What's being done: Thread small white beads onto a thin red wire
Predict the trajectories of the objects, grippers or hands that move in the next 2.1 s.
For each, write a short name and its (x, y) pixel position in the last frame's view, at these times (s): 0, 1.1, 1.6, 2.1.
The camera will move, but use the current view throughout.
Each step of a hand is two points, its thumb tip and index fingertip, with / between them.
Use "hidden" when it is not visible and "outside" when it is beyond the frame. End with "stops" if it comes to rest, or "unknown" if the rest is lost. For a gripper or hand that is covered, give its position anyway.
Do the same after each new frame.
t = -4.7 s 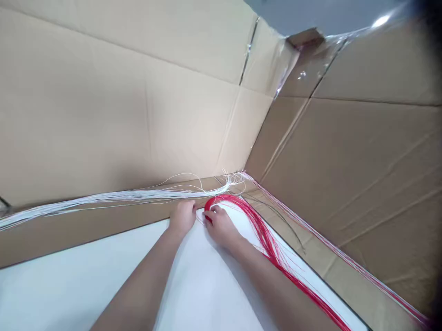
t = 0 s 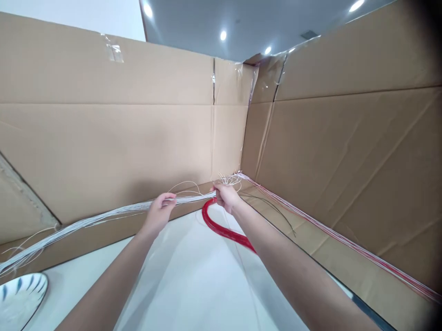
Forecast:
thin red wire: hidden (217, 125) (208, 138) (217, 143)
thin white wire: hidden (190, 163) (203, 168) (208, 170)
left hand: (176, 198)/(175, 195) (201, 194)/(199, 192) (212, 198)/(212, 195) (211, 187)/(209, 182)
right hand: (209, 183)/(207, 187) (218, 143)/(209, 139) (218, 157)/(204, 155) (221, 162)/(211, 161)

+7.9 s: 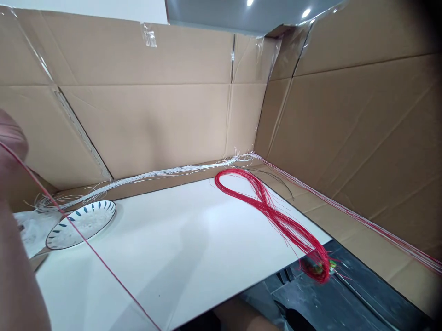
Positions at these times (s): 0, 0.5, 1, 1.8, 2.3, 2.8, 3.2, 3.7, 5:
thin red wire: (165, 243) (138, 233) (162, 260) (154, 236) (152, 238) (152, 236) (149, 241) stops

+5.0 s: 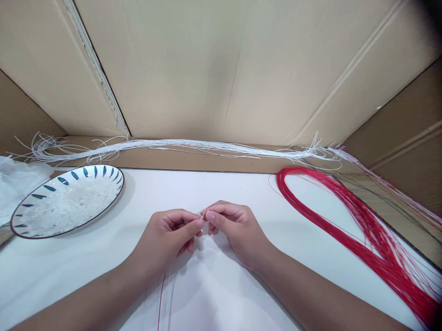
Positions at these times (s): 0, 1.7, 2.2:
thin red wire: (162, 288) (203, 189) (203, 192)
left hand: (205, 218)/(203, 233) (200, 197)/(207, 197) (191, 193)/(202, 202)
right hand: (204, 213)/(201, 223) (40, 211)/(67, 198) (67, 202)/(64, 208)

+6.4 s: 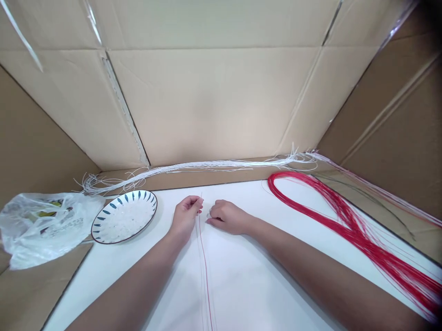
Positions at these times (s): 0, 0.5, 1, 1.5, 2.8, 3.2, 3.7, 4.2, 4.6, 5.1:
thin red wire: (205, 262) (200, 271) (198, 274) (198, 270) hidden (206, 262) (203, 238) stops
thin white wire: (202, 268) (205, 284) (203, 285) (203, 280) hidden (201, 266) (209, 245) (209, 246) stops
right hand: (207, 221)/(221, 224) (208, 218)/(225, 218) (210, 212)/(227, 212) (227, 183)/(235, 195) (140, 168)/(131, 181) (236, 189)/(235, 190) (242, 210)/(228, 208) (241, 211)/(227, 209) (240, 219)/(227, 213) (238, 219)/(225, 213)

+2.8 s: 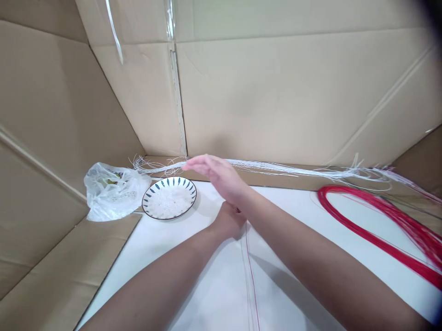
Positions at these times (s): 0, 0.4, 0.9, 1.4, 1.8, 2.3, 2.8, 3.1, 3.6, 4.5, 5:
thin red wire: hidden (242, 258) (244, 235) (243, 235) (244, 239) (245, 238) stops
thin white wire: hidden (236, 260) (250, 243) (250, 244) (250, 248) stops
right hand: (204, 155)/(191, 166) (283, 193)/(280, 193) (285, 217)/(269, 210) (284, 217)/(269, 212) (284, 225)/(269, 216) (281, 225)/(265, 215) (283, 226)/(266, 214) (279, 226)/(264, 216) (281, 226)/(266, 215) (280, 224)/(269, 218) (275, 224)/(265, 218)

